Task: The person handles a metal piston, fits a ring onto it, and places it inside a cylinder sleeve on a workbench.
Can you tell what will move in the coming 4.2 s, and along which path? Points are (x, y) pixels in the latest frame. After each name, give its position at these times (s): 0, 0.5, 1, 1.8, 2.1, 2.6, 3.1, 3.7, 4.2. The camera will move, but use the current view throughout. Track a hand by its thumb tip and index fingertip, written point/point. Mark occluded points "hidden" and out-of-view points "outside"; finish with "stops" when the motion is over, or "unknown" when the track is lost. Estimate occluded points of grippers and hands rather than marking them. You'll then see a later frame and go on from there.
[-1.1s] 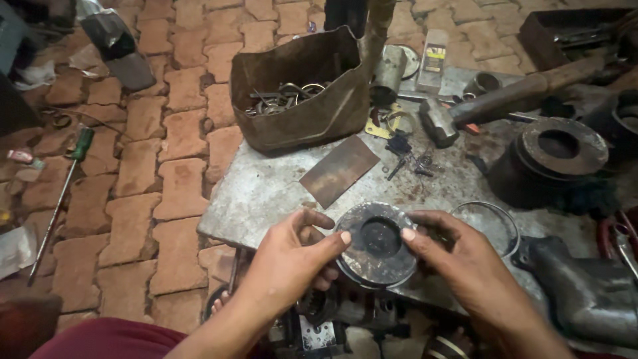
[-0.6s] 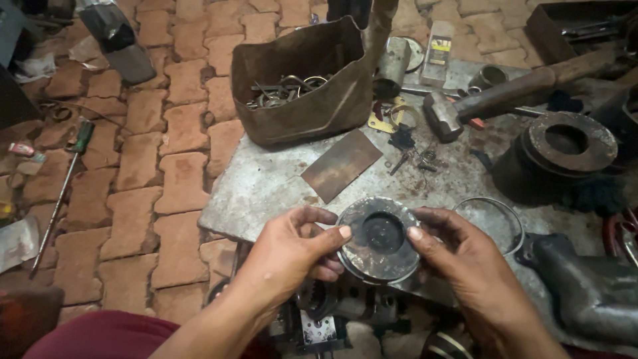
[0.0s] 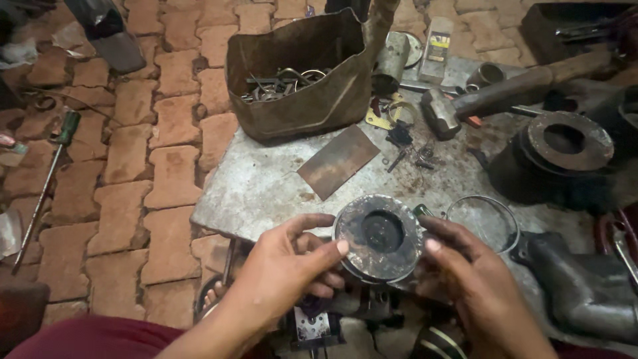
dark metal piston with recessed crown: (377, 242) (377, 239) (376, 220) (372, 217) (372, 215) (378, 214) (378, 216) (378, 213) (382, 210)
thin metal piston ring: (378, 241) (377, 236) (379, 210) (374, 206) (372, 202) (376, 202) stops
left hand: (346, 242)/(339, 221) (360, 280)/(333, 205) (369, 247)/(338, 183) (359, 241)/(331, 171) (359, 237)/(349, 181) (365, 236)/(357, 189) (361, 244)/(360, 193) (367, 245)/(361, 194) (365, 241)/(368, 189)
right hand: (432, 245)/(424, 226) (380, 284)/(412, 210) (380, 249)/(406, 197) (382, 240)/(417, 188) (381, 230)/(418, 180) (381, 227)/(420, 179) (383, 246)/(409, 179) (355, 252)/(418, 183) (359, 245)/(413, 182)

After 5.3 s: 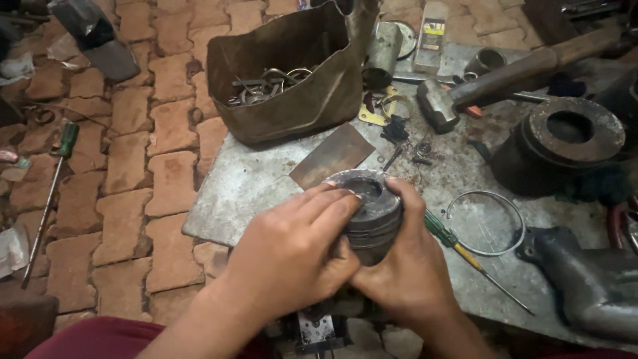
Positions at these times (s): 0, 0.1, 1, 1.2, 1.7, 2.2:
left hand: (342, 241)/(349, 199) (341, 245)/(342, 196) (342, 241)/(339, 200) (340, 242)/(338, 201) (343, 247)/(344, 198) (365, 244)/(358, 198)
right hand: (341, 253)/(396, 179) (345, 255)/(398, 180) (337, 258)/(390, 190) (337, 259)/(391, 192) (352, 260)/(400, 177) (382, 237)/(409, 169)

